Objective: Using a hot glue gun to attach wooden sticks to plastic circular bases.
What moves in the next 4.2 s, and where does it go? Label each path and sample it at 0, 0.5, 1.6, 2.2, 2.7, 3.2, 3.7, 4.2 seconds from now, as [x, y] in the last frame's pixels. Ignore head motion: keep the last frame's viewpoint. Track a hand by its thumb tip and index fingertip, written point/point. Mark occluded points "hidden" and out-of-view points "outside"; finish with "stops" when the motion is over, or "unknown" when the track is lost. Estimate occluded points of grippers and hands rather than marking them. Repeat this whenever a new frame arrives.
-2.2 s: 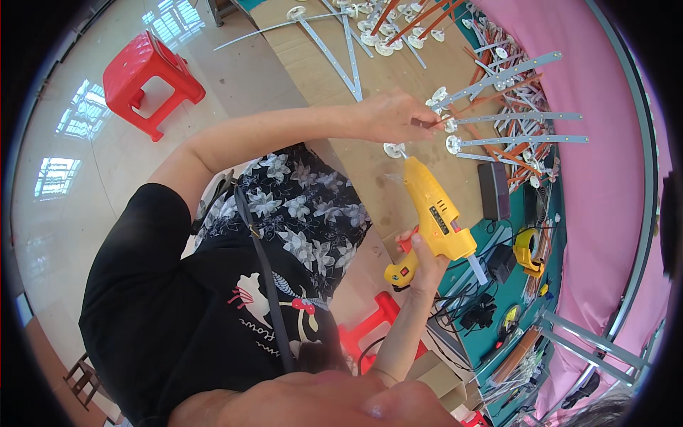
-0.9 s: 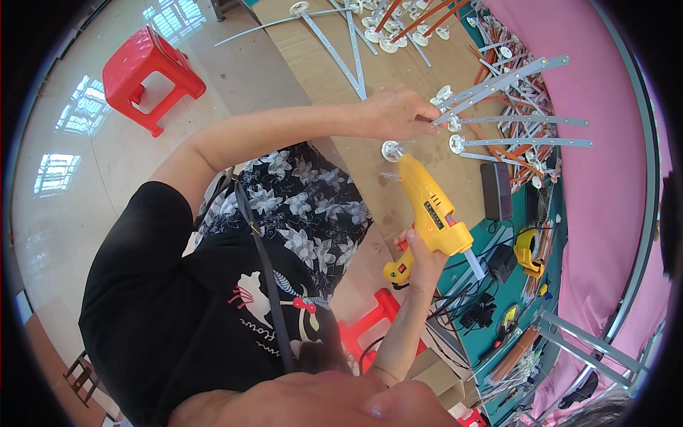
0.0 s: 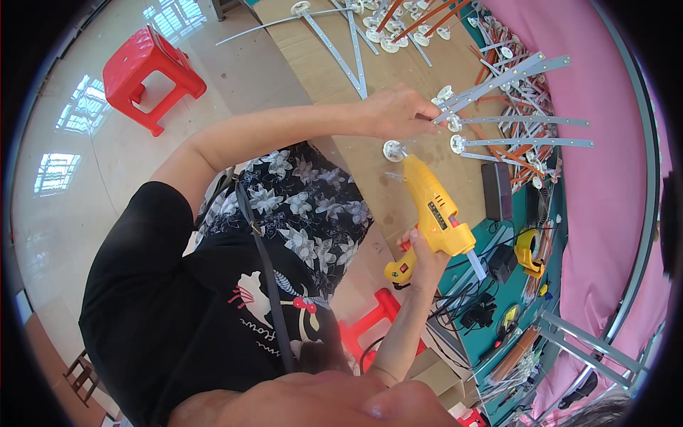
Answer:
yellow hot glue gun: [434, 212] [435, 212] [436, 214] [449, 219] [451, 223] stops
gray-orange stick with white round base: [470, 99] [471, 100] [471, 108] [475, 155] [470, 116] outside outside outside
left hand: [433, 131]/[437, 125] [433, 132]/[437, 125] [433, 134]/[438, 128] [387, 161]/[408, 143] [387, 146]/[398, 130] [372, 5]/outside outside outside
right hand: [415, 230]/[423, 224] [414, 230]/[424, 223] [417, 237]/[425, 229] [431, 236]/[436, 225] [434, 237]/[438, 226] [436, 245]/[431, 232] [442, 254]/[430, 238] [442, 255]/[430, 239]

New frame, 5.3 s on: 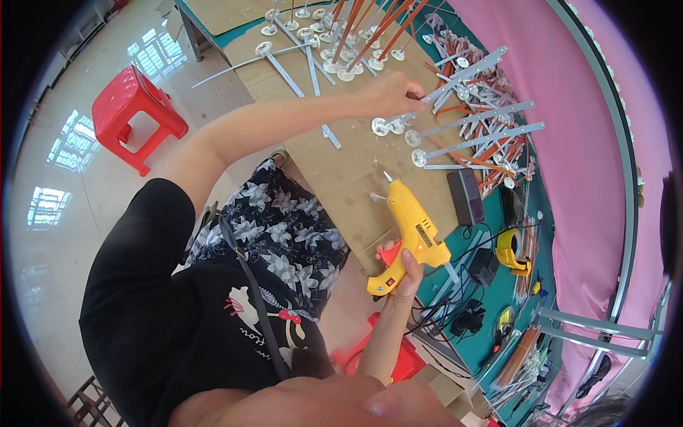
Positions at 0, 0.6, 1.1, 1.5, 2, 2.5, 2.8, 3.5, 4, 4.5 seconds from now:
yellow hot glue gun: [414, 230] [410, 225] [405, 216] [406, 214] [406, 213] [408, 212] [410, 214] [411, 214] [415, 223] [403, 217]
gray-orange stick with white round base: [441, 91] [424, 107] [423, 106] [422, 105] [420, 105] [418, 104] [418, 103] [416, 103] [411, 114] [409, 109]
left hand: [423, 108]/[423, 104] [411, 125]/[414, 119] [408, 126]/[410, 120] [409, 126]/[411, 122] [408, 127]/[410, 123] [407, 125]/[410, 122] [407, 126]/[410, 121] [407, 126]/[409, 122] [403, 137]/[408, 130] [388, 130]/[396, 130]
right hand: [407, 252]/[398, 241] [391, 243]/[398, 232] [384, 234]/[396, 224] [387, 231]/[393, 226] [387, 230]/[393, 227] [389, 229]/[396, 225] [391, 232]/[397, 227] [393, 233]/[398, 228] [396, 242]/[404, 232] [384, 235]/[391, 227]

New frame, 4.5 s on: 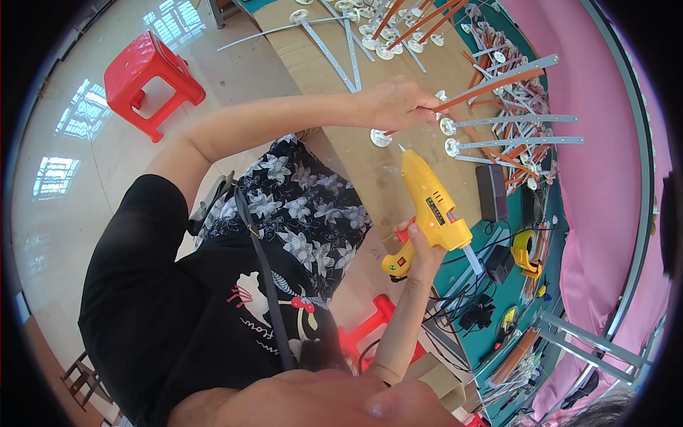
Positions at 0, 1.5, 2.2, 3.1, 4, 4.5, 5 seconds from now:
yellow hot glue gun: [432, 207] [422, 193] [424, 194] [425, 196] [435, 199] [447, 209] [442, 207]
gray-orange stick with white round base: [460, 100] [458, 99] [456, 96] [451, 87] [450, 87] [414, 188] [313, 190]
left hand: [429, 116]/[436, 117] [427, 115]/[432, 115] [429, 112]/[434, 113] [427, 108]/[433, 108] [427, 112]/[436, 109] [382, 146]/[399, 130] [375, 152]/[377, 147]
right hand: [412, 224]/[418, 216] [402, 215]/[411, 209] [403, 214]/[414, 206] [407, 216]/[413, 210] [418, 221]/[421, 213] [437, 229]/[432, 221] [429, 226]/[426, 219]

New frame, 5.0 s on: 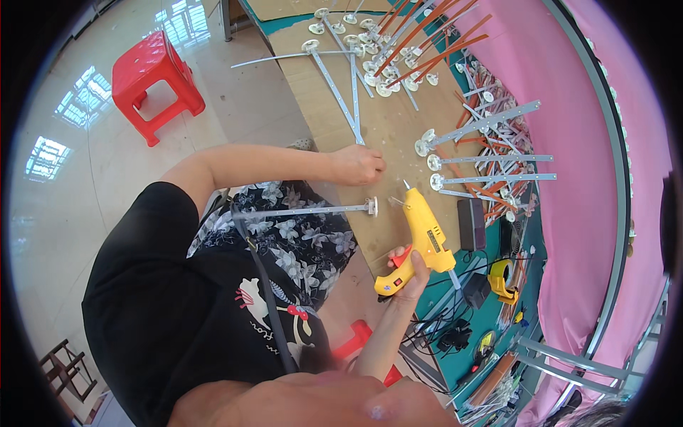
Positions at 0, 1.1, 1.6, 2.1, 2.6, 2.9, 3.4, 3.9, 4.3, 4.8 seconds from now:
gray-orange stick with white round base: [307, 211] [341, 220] [321, 185] [404, 139] [387, 152] [390, 151] [376, 5] outside outside outside
left hand: [367, 181]/[370, 177] [354, 230]/[374, 202] [373, 163]/[373, 146] [366, 92]/[341, 102] [348, 113]/[349, 91] [336, 112]/[353, 105] [323, 66]/[328, 52] [368, 30]/[365, 20] [358, 33]/[356, 31] [356, 31]/[353, 25]

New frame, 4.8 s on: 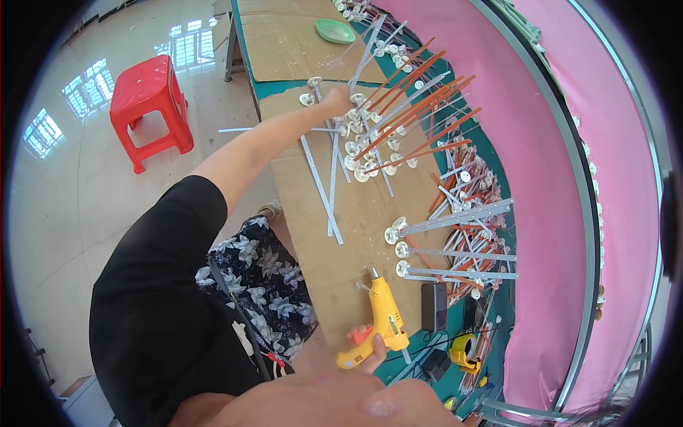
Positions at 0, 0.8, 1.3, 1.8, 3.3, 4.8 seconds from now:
gray-orange stick with white round base: [449, 222] [449, 222] [452, 221] [426, 235] stops
left hand: [348, 106]/[346, 98] [419, 227]/[430, 205] [427, 228]/[424, 221] [411, 239]/[409, 233] [405, 245]/[406, 238] [404, 243]/[406, 237]
right hand: [379, 336]/[371, 327] [382, 333]/[373, 322] [379, 333]/[370, 322] [368, 334]/[373, 323] [362, 328]/[367, 324] [362, 330]/[367, 327]

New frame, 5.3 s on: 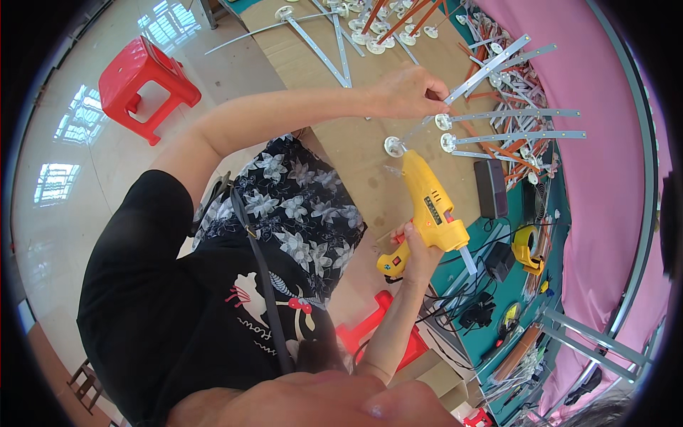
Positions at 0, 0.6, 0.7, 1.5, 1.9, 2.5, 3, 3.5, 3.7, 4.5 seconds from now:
yellow hot glue gun: [431, 206] [433, 207] [435, 207] [447, 219] [441, 217] [425, 208] [422, 200] [423, 199] [423, 199] [428, 197]
gray-orange stick with white round base: [460, 91] [459, 90] [461, 91] [474, 110] [466, 100] [460, 98] [458, 98] [460, 99] [459, 99] [458, 94]
left hand: [441, 109]/[443, 103] [439, 109]/[442, 102] [440, 111]/[442, 104] [445, 124]/[447, 118] [444, 122]/[446, 115] [434, 115]/[439, 110] [435, 117]/[430, 114] [435, 118]/[439, 111] stops
right hand: [409, 223]/[415, 219] [413, 225]/[418, 221] [413, 225]/[419, 220] [424, 234]/[432, 224] [419, 232]/[427, 222] [404, 223]/[411, 216] [401, 219]/[409, 214] [402, 219]/[411, 213] [401, 219]/[412, 212] [408, 217]/[414, 213]

